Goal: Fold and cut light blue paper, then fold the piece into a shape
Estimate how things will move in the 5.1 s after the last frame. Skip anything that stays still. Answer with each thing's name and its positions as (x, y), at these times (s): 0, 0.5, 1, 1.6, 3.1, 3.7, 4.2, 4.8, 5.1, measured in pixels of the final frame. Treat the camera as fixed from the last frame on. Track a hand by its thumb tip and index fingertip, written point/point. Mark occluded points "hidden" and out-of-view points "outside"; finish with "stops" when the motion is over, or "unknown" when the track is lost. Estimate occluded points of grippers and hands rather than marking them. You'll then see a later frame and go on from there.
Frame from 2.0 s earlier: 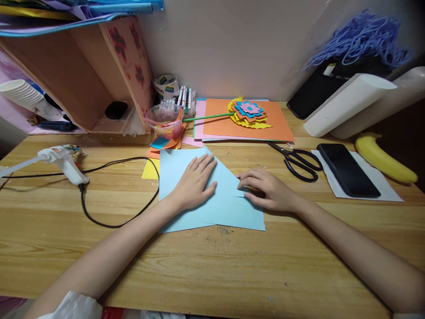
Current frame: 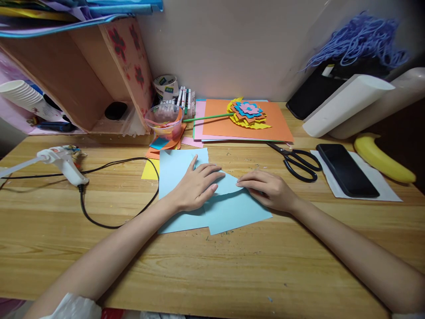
left hand: (218, 186)/(228, 176) (219, 186)/(223, 172) (218, 186)/(221, 173) (215, 183)/(218, 175) stops

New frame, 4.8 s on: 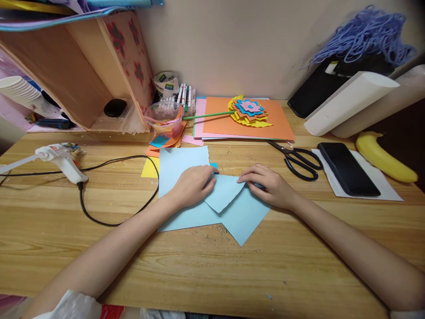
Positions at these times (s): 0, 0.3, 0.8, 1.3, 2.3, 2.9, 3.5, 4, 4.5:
folded light blue paper piece: (236, 203) (236, 203) (236, 203) (236, 203) (231, 195) stops
left hand: (215, 179)/(217, 173) (215, 179)/(218, 173) (215, 180)/(217, 173) (215, 179)/(218, 173) (208, 173)/(212, 169) stops
right hand: (250, 184)/(238, 184) (250, 184)/(238, 184) (250, 184)/(238, 184) (248, 187)/(240, 188) (248, 183)/(238, 180) (247, 188)/(233, 183) (249, 180)/(237, 175) stops

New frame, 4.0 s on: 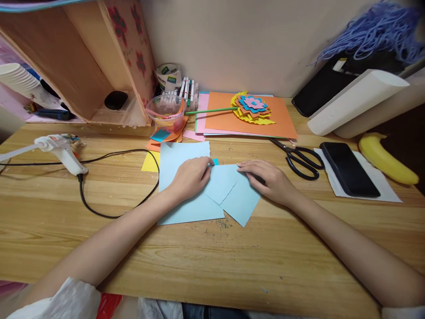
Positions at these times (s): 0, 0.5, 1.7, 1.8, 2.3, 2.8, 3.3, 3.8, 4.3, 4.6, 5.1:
folded light blue paper piece: (232, 190) (233, 190) (233, 190) (233, 190) (231, 191) (230, 188) (231, 188) (234, 188) (235, 174) (235, 161) (216, 120)
black scissors: (296, 156) (296, 156) (296, 156) (296, 156) (296, 156) (296, 156) (296, 156) (296, 156) (296, 156) (294, 155) (285, 161)
left hand: (209, 169)/(212, 165) (209, 169)/(213, 166) (211, 169)/(213, 165) (210, 169)/(212, 165) (209, 169)/(212, 165) (209, 167)/(206, 161) (209, 166)/(206, 162) (211, 166)/(205, 167) (208, 169)/(209, 160) (207, 161)/(204, 161) (187, 136)/(182, 152)
right hand: (249, 176)/(237, 172) (250, 175)/(238, 172) (249, 177)/(239, 173) (249, 177)/(239, 174) (248, 180)/(235, 174) (250, 177)/(237, 171) (251, 174)/(239, 168) (255, 168)/(245, 164) (278, 153)/(270, 152) (299, 162)/(300, 154) (299, 146)/(268, 163)

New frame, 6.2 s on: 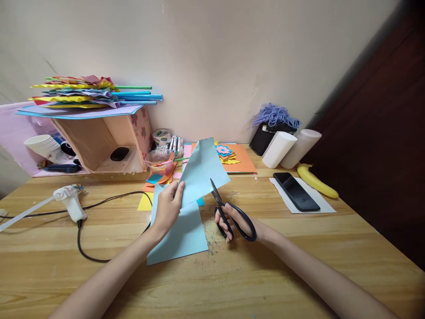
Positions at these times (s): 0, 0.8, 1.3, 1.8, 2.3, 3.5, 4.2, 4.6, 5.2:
folded light blue paper piece: (202, 174) (204, 175) (207, 181) (203, 186) (200, 195) (203, 206) (191, 216) (187, 216) (189, 225)
black scissors: (227, 214) (226, 214) (227, 213) (226, 211) (225, 217) (224, 217) (214, 218) (209, 218) (209, 217)
left hand: (184, 184)/(180, 197) (188, 185)/(185, 198) (192, 187)/(190, 199) (196, 191)/(194, 198) (195, 190)/(189, 203) (200, 195)/(197, 208) (187, 184)/(182, 198) (186, 184)/(180, 197) (191, 187)/(188, 201)
right hand: (224, 203)/(217, 222) (222, 206)/(220, 221) (224, 203)/(219, 220) (219, 207)/(222, 220) (221, 210)/(219, 229) (220, 211)/(223, 231) (209, 208)/(213, 238) (203, 211)/(208, 231) (202, 211)/(207, 232)

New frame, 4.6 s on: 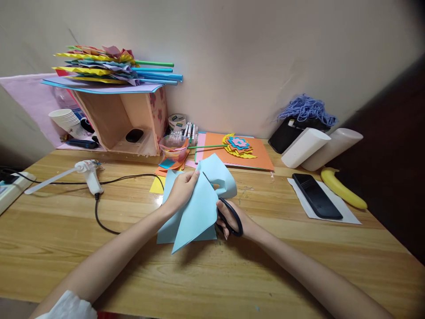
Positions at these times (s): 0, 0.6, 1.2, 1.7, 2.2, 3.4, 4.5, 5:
folded light blue paper piece: (199, 204) (200, 212) (203, 218) (208, 195) (219, 182) (189, 157) (177, 151) (177, 151)
black scissors: (222, 208) (223, 207) (222, 200) (232, 186) (243, 176) (230, 194) (224, 210) (223, 209)
left hand: (201, 171)/(193, 184) (206, 175)/(201, 189) (211, 181)/(205, 195) (212, 181)/(207, 189) (221, 191)/(221, 212) (217, 185)/(212, 193) (209, 174)/(206, 181) (208, 174)/(205, 183)
right hand: (217, 201)/(219, 221) (216, 201)/(218, 222) (218, 193)/(216, 208) (218, 191)/(224, 189) (229, 181)/(233, 180) (224, 187)/(217, 201) (231, 200)/(214, 220) (231, 200)/(214, 220)

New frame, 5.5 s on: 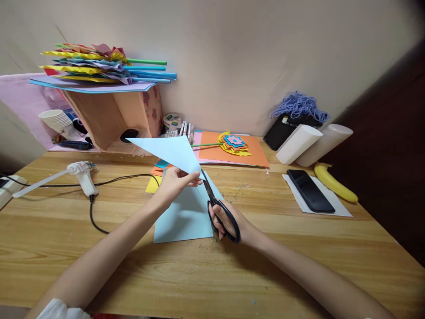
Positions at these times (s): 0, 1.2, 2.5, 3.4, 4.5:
folded light blue paper piece: (173, 152) (176, 156) (187, 165) (188, 167) (193, 172)
black scissors: (217, 208) (218, 207) (220, 205) (221, 205) (223, 202)
left hand: (203, 172)/(199, 176) (202, 171)/(198, 186) (213, 181)/(207, 188) (213, 184)/(207, 192) (217, 190)/(210, 197)
right hand: (213, 206)/(212, 218) (216, 202)/(208, 216) (215, 199)/(209, 212) (220, 195)/(208, 212) (217, 194)/(216, 216)

